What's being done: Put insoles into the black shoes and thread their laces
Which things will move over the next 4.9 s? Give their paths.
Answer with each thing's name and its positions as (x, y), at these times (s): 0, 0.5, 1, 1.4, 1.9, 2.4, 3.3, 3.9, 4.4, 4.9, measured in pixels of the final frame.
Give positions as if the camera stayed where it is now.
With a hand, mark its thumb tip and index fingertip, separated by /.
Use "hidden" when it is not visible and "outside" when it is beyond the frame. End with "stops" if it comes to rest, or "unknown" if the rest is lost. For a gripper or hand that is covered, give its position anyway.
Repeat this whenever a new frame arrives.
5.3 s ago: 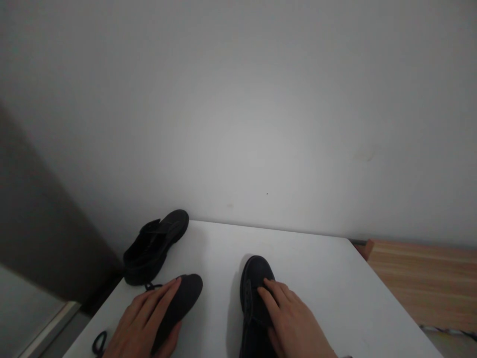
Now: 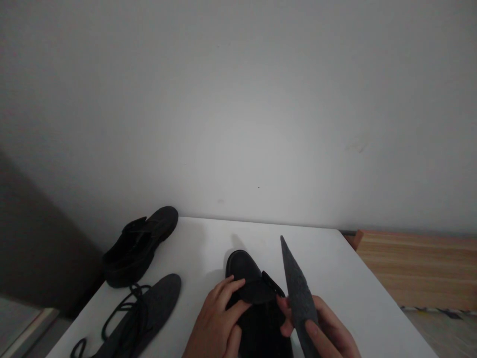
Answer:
black leather shoe: (257, 308) (252, 304) (253, 307) (249, 299) (248, 301) (249, 298) (250, 301) (256, 308) stops
left hand: (228, 330)/(253, 309) (245, 324)/(249, 282) (236, 328)/(246, 281) (236, 333)/(246, 281) (234, 335)/(247, 283) (235, 334)/(247, 281) (233, 336)/(247, 283) (236, 333)/(248, 284) stops

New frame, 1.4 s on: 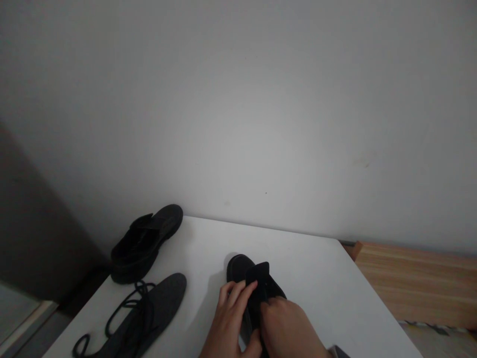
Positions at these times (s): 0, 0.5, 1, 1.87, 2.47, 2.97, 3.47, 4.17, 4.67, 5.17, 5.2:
black leather shoe: (257, 303) (256, 305) (256, 302) (258, 305) (264, 312) (267, 313) (266, 312) (272, 314) (263, 311) (261, 303) (261, 303)
left hand: (245, 336)/(256, 285) (243, 338)/(257, 286) (243, 338)/(256, 285) (241, 339)/(257, 287) (244, 336)/(258, 288) (246, 331)/(259, 286) (246, 333)/(260, 287) (250, 320)/(252, 292) (248, 303)/(256, 303) (250, 301)/(250, 274) (250, 301)/(251, 273)
right hand: (274, 319)/(262, 322) (261, 303)/(249, 301) (269, 310)/(253, 308) (262, 318)/(247, 297) unknown

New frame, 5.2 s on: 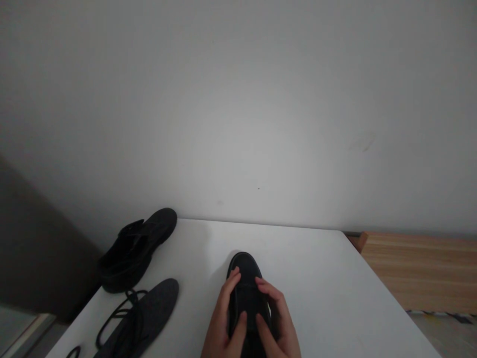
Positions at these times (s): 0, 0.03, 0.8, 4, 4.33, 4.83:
black shoelace: (136, 313) (136, 313) (136, 313) (247, 279) stops
left hand: (238, 305)/(239, 276) (238, 305)/(239, 275) (194, 323)/(198, 308) (51, 244)/(49, 250) unknown
right hand: (262, 309)/(259, 290) (261, 310)/(258, 287) (279, 320)/(274, 287) unknown

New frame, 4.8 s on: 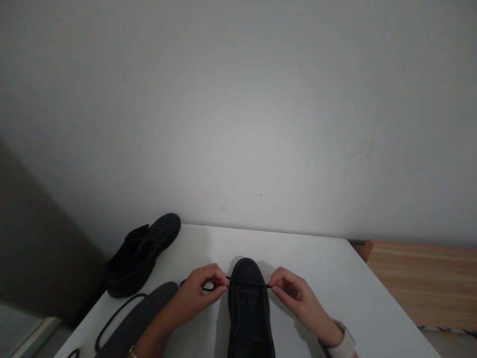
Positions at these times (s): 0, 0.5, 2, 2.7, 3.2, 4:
black leather shoe: (250, 312) (250, 312) (250, 312) (251, 314) (252, 317) (253, 322)
black shoelace: (249, 284) (249, 284) (249, 283) (245, 285) (215, 275) (213, 277)
left hand: (223, 287)/(225, 291) (227, 293)/(229, 298) (235, 291)/(244, 288) (243, 298)/(247, 296) (243, 301)/(251, 288) (237, 286)/(246, 286)
right hand: (270, 285)/(269, 290) (270, 289)/(272, 295) (267, 293)/(256, 288) (259, 302)/(256, 304) (264, 312)/(250, 291) (274, 303)/(255, 291)

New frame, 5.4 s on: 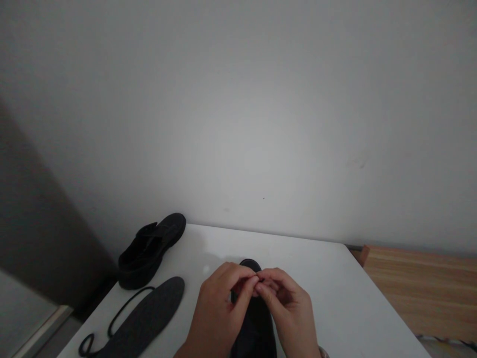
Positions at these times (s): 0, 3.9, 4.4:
black leather shoe: (254, 316) (256, 309) (254, 306)
black shoelace: (255, 277) (257, 311) (255, 302)
left hand: (253, 278)/(259, 285) (275, 355)/outside unknown

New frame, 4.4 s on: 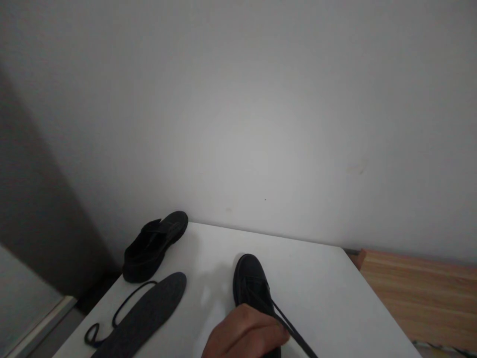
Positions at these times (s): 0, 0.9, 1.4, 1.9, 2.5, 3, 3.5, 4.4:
black shoelace: (258, 295) (255, 275) (254, 273) (253, 275) stops

